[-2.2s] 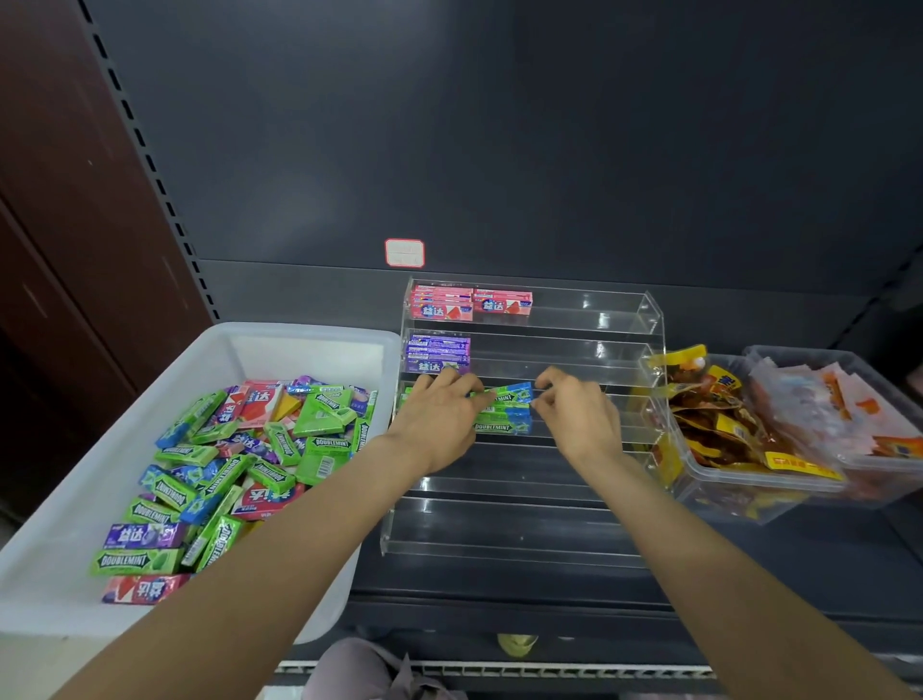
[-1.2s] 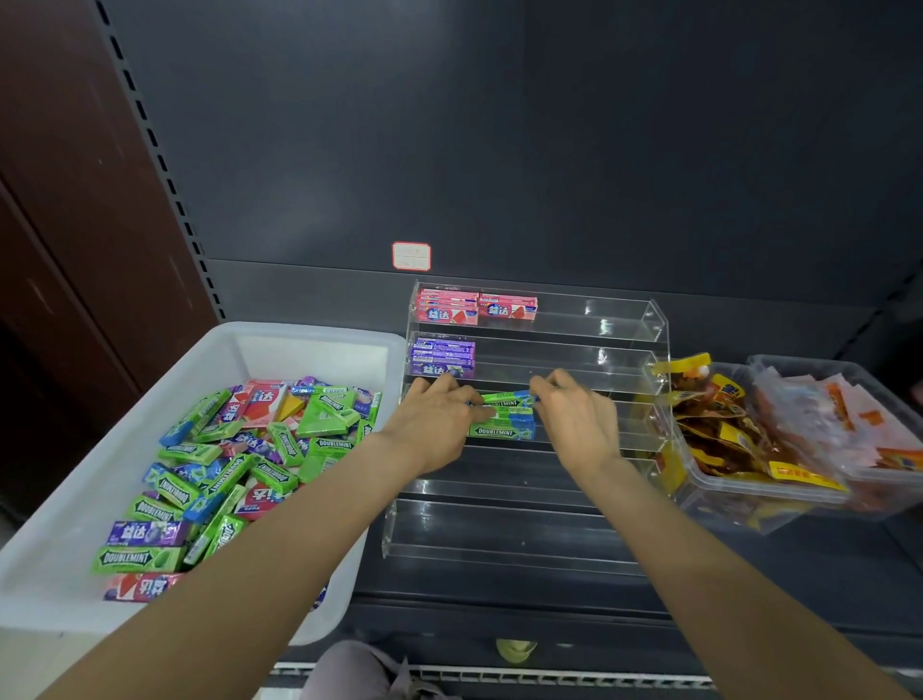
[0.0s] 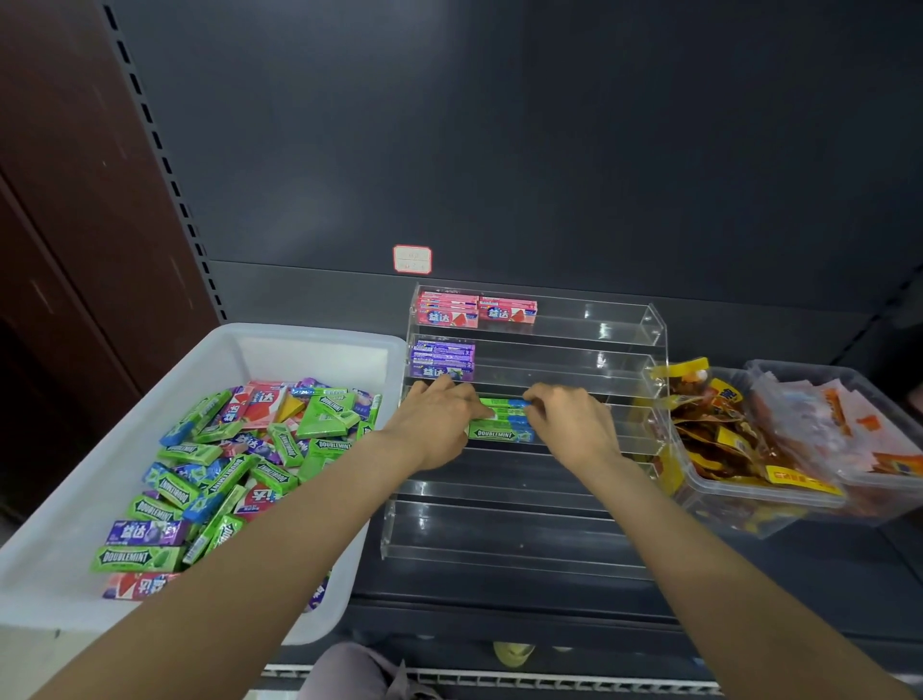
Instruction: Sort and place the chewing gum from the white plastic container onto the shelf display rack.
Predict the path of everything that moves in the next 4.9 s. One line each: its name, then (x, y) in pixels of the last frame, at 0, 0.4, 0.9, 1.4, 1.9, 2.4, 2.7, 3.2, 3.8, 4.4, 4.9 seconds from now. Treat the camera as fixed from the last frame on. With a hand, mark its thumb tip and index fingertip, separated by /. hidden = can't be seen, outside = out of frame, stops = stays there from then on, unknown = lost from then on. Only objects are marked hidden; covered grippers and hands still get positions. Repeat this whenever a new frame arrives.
pink Extra gum pack: hidden hidden hidden hidden hidden (257, 387) (238, 371) (237, 383) (263, 380) (467, 385) (482, 391)
green and blue Doublemint gum pack: hidden hidden hidden hidden hidden hidden (302, 397) (298, 397) (304, 377) (531, 397) (568, 424)
left hand: (466, 422)/(496, 396) (465, 424)/(490, 389) (390, 410)/(394, 376) (223, 433)/(221, 396) (267, 416)/(260, 379) (260, 409)/(265, 388) (230, 372)/(223, 351) (231, 382)/(220, 360) (266, 377)/(253, 349) (471, 374)/(459, 350) (488, 375)/(476, 353)
right hand: (531, 397)/(525, 388) (520, 411)/(522, 397) (442, 403)/(448, 385) (293, 414)/(302, 382) (289, 419)/(305, 385) (305, 424)/(307, 388) (299, 412)/(300, 381) (296, 403)/(292, 390) (298, 364)/(313, 357) (543, 397)/(544, 388) (581, 422)/(572, 413)

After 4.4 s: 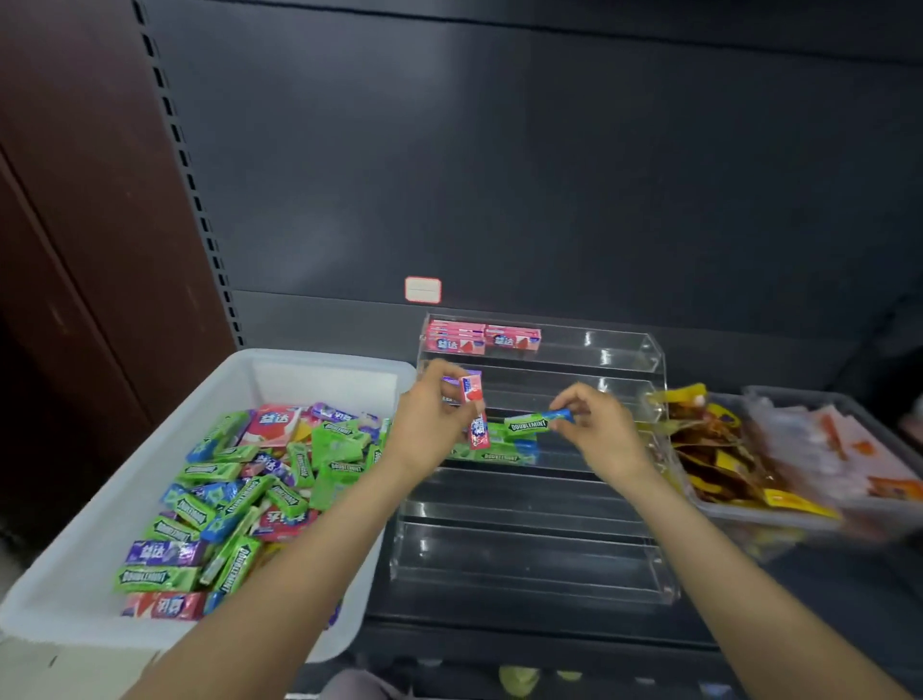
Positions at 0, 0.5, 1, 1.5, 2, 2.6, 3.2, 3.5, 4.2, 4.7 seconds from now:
pink Extra gum pack: (476, 410) (490, 416) (492, 419) (498, 413) (533, 322) (512, 341) (504, 329) (515, 329) stops
green and blue Doublemint gum pack: (538, 421) (573, 448) (565, 460) stops
left hand: (481, 400)/(470, 377) (497, 400)/(486, 380) (491, 404)/(479, 392) (500, 395)/(493, 380) (469, 342)/(474, 310) (465, 351)/(478, 320) (457, 334)/(459, 310) (352, 380)/(354, 360) (276, 415)/(283, 393) (282, 421)/(291, 396)
right hand: (549, 422)/(550, 413) (586, 446)/(577, 437) (558, 460)/(545, 442) (504, 424)/(497, 383) (538, 323)/(548, 312) (529, 335)/(530, 331) (522, 324)/(522, 321) (417, 354)/(410, 350) (309, 413)/(311, 394) (327, 419)/(323, 412)

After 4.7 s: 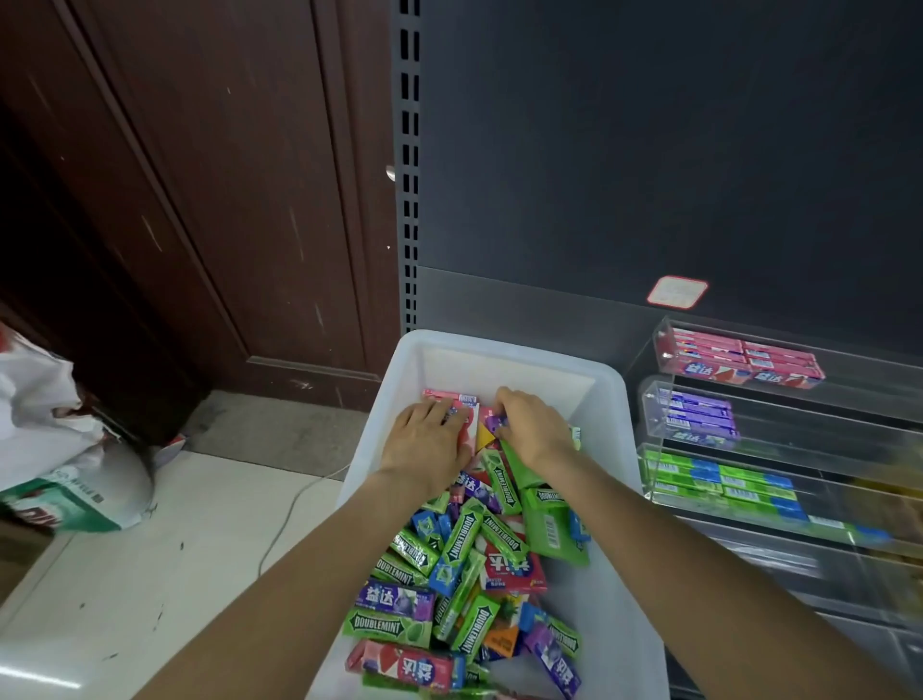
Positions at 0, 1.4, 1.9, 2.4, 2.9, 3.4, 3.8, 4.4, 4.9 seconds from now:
purple Extra gum pack: (495, 424) (550, 422) (566, 397) (607, 381) (772, 404) (768, 416) (756, 415) (762, 419) (771, 421)
green Doublemint gum pack: hidden (498, 456) (514, 403) (556, 384) (676, 393) (711, 401) (729, 412) (750, 412) (822, 479)
left hand: (472, 432)/(469, 395) (505, 442)/(499, 432) (520, 392)/(506, 398) (558, 378)/(549, 355) (688, 393)/(695, 369) (729, 406)/(725, 370) (749, 417)/(749, 383) (773, 425)/(778, 371) (813, 504)/(801, 471)
right hand: (505, 421)/(498, 411) (563, 413)/(565, 409) (590, 395)/(589, 380) (634, 383)/(639, 375) (808, 407)/(815, 393) (808, 421)/(805, 406) (808, 424)/(805, 409) (821, 421)/(801, 397) (870, 504)/(853, 479)

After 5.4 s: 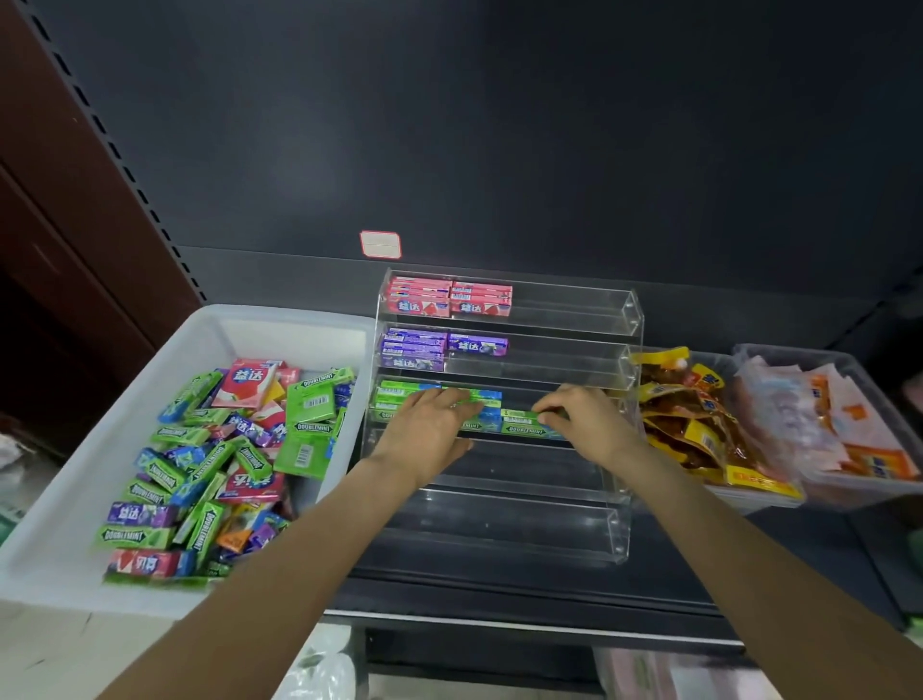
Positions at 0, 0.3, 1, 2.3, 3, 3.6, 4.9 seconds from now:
green Doublemint gum pack: hidden hidden hidden (142, 363) (63, 370) (242, 344) (473, 354)
green and blue Doublemint gum pack: (189, 397) (189, 397) (189, 397) (189, 397) (182, 389) (330, 365) (519, 407)
left hand: (474, 432)/(486, 389) (476, 425)/(482, 387) (137, 414)/(137, 377) (131, 359)/(147, 335) (64, 368)/(55, 357) (236, 347)/(234, 335) (461, 351)/(470, 336)
right hand: (540, 414)/(529, 405) (527, 411)/(521, 401) (251, 400)/(245, 391) (157, 373)/(153, 362) (182, 396)/(192, 369) (335, 355)/(336, 352) (534, 403)/(524, 405)

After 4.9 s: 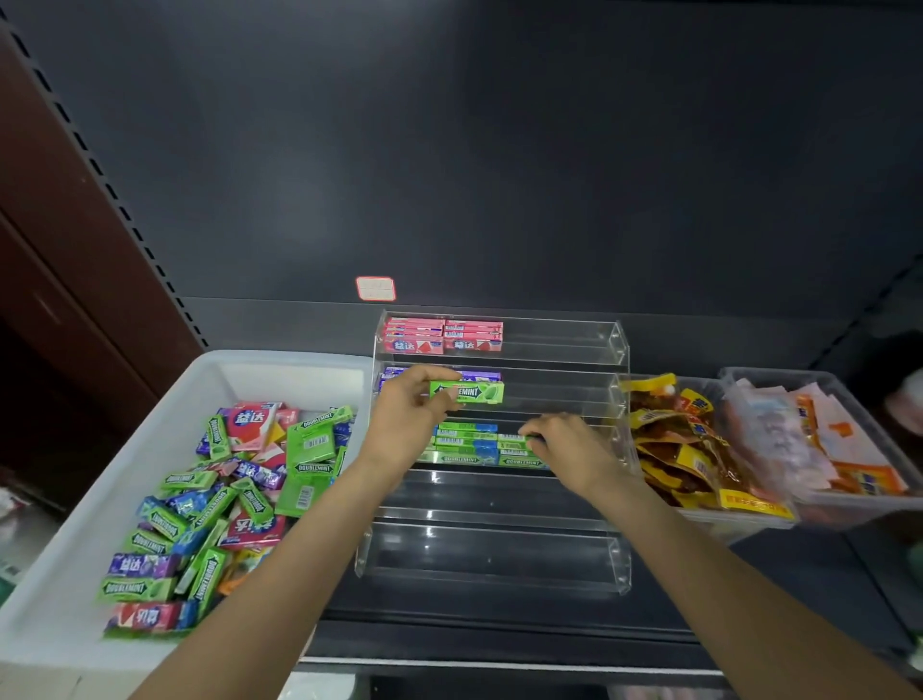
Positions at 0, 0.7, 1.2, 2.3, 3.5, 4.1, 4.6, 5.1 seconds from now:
green Doublemint gum pack: (467, 391) (521, 403) (541, 427) (528, 428) (532, 434) (521, 430) stops
left hand: (456, 388)/(463, 374) (486, 410)/(492, 389) (499, 474)/(502, 425) (488, 471)/(501, 428) (500, 450)/(531, 425) (480, 441)/(487, 403) (150, 460)/(154, 429) (106, 473)/(125, 434)
right hand: (529, 435)/(520, 437) (535, 408)/(526, 393) (556, 428)/(550, 413) (565, 438)/(550, 410) (554, 439)/(547, 425) (502, 442)/(506, 421) (249, 450)/(259, 434) (236, 470)/(245, 452)

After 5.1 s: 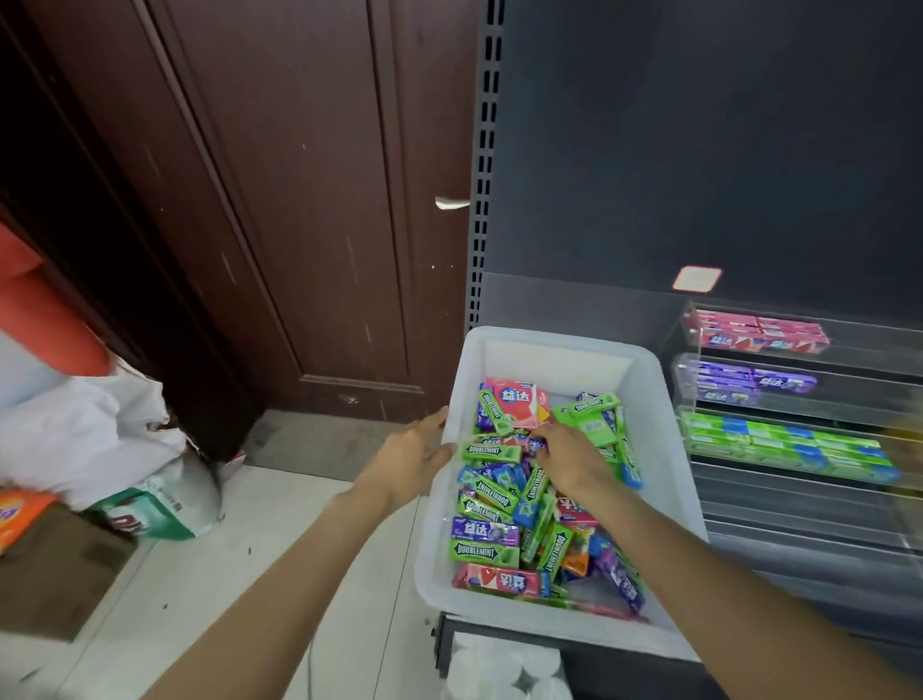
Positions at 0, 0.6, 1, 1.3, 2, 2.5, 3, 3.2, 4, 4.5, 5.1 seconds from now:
purple Extra gum pack: (535, 446) (535, 441) (492, 404) (433, 376) (528, 368) (775, 376) (792, 380) stops
green Doublemint gum pack: (495, 410) (495, 410) (493, 407) (492, 405) (588, 377) (861, 385) (916, 377) (917, 382) (839, 416) (718, 490) (710, 505)
left hand: (453, 440)/(448, 403) (460, 428)/(457, 399) (487, 393)/(490, 384) (416, 364)/(419, 367) (516, 368)/(521, 349) (772, 379)/(780, 367) (792, 377)/(790, 361) (789, 379)/(786, 365) (765, 386)/(751, 365) (692, 473)/(681, 420) (691, 475)/(673, 432)
right hand: (535, 448)/(530, 431) (549, 432)/(541, 433) (497, 398)/(493, 392) (494, 404)/(499, 390) (580, 390)/(587, 396) (864, 399)/(859, 397) (921, 387)/(909, 380) (922, 393)/(909, 385) (850, 428)/(832, 412) (741, 487)/(714, 471) (720, 501)/(703, 477)

